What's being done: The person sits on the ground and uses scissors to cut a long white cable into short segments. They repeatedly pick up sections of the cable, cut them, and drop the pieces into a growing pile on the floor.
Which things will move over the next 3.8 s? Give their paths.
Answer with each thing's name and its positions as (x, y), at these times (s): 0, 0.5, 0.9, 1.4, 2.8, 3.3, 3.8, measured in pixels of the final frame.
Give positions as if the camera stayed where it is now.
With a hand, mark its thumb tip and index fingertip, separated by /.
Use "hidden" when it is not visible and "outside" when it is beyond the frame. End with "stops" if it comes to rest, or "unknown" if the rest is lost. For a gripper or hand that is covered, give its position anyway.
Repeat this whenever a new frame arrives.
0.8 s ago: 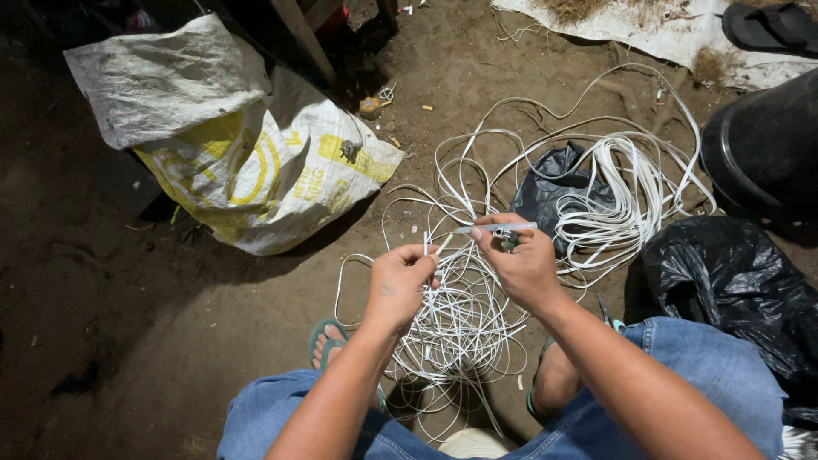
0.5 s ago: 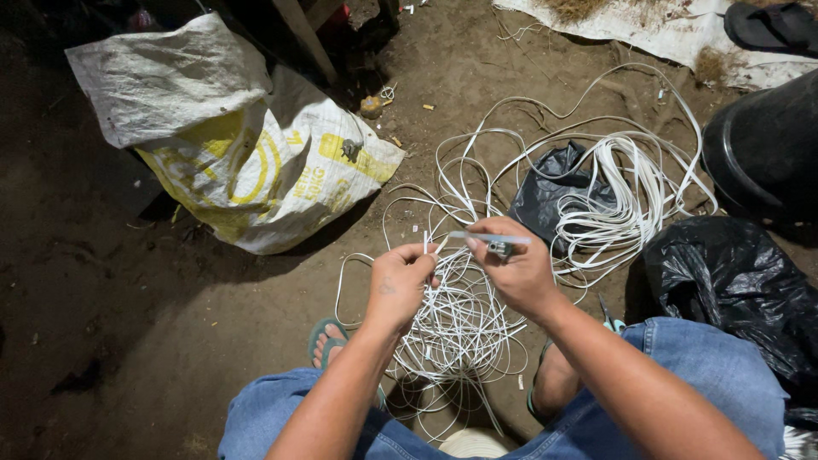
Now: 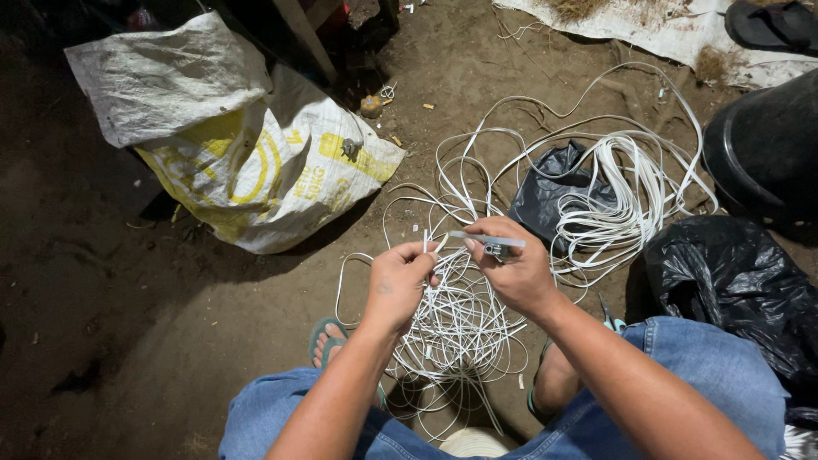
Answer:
long white cable: (433, 253) (435, 253) (435, 254) (419, 218) stops
slim gray utility knife: (489, 239) (496, 233) (486, 246) (505, 193) (482, 202) stops
green lighter with metal top: (497, 252) (503, 245) (493, 259) (502, 207) (481, 218) stops
left hand: (436, 255)/(440, 248) (436, 255)/(440, 248) (436, 256)/(441, 250) (417, 223)/(421, 227) (422, 217)/(427, 226) stops
right hand: (468, 247)/(469, 233) (475, 238)/(477, 226) (469, 247)/(470, 233) (480, 203)/(490, 203) (461, 214)/(476, 220) stops

